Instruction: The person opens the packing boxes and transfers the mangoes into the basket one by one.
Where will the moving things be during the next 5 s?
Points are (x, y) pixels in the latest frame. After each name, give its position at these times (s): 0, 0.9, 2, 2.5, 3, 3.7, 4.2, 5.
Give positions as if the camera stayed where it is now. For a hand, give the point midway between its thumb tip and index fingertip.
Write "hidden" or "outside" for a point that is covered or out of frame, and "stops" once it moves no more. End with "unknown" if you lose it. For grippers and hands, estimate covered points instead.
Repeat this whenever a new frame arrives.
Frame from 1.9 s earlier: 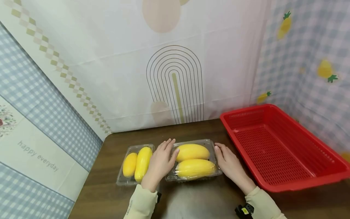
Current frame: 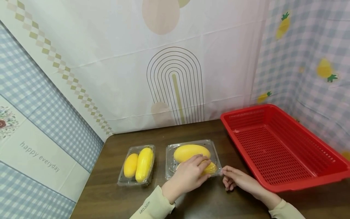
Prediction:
left hand: (212, 168) (212, 167) (214, 168) (214, 169) (214, 168) (215, 168) (209, 167) (200, 169)

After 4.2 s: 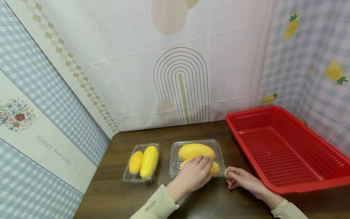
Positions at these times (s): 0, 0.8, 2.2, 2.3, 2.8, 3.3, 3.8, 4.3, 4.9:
left hand: (213, 166) (204, 168) (206, 167) (206, 166) (205, 162) (202, 156) (203, 162) (205, 163) (209, 163)
right hand: (227, 176) (227, 175) (227, 175) (227, 176) (227, 176) (227, 176) (226, 174) (214, 179) (208, 176)

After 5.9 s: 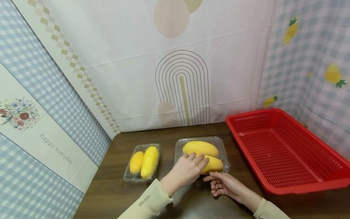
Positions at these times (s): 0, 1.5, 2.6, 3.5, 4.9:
left hand: (206, 163) (193, 161) (189, 160) (192, 163) (190, 160)

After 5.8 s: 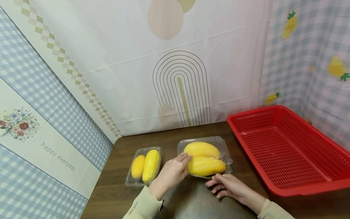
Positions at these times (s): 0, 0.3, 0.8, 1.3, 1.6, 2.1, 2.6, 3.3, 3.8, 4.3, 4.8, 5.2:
left hand: (190, 161) (190, 161) (190, 161) (184, 152) (183, 145) (182, 135) (179, 127) (176, 125) (178, 133) (179, 139) stops

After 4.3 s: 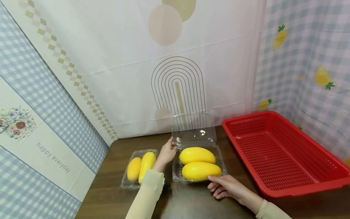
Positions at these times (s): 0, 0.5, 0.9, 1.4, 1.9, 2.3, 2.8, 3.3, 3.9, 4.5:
left hand: (175, 141) (176, 142) (176, 142) (176, 142) (177, 147) (176, 152) (176, 160) stops
right hand: (210, 182) (210, 182) (210, 182) (210, 183) (210, 183) (210, 183) (210, 183) (211, 183) (212, 189) (209, 175)

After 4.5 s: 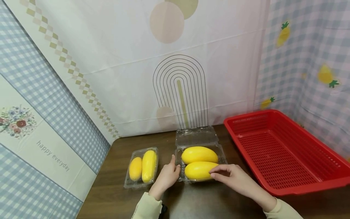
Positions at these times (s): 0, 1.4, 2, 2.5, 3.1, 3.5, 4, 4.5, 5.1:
large yellow mango: (204, 170) (201, 171) (200, 171) (200, 171) (200, 170) (199, 166) (199, 163) (202, 162) (204, 158)
right hand: (211, 174) (202, 168) (200, 169) (200, 168) (200, 168) (202, 163) (202, 161) (205, 160) (207, 157)

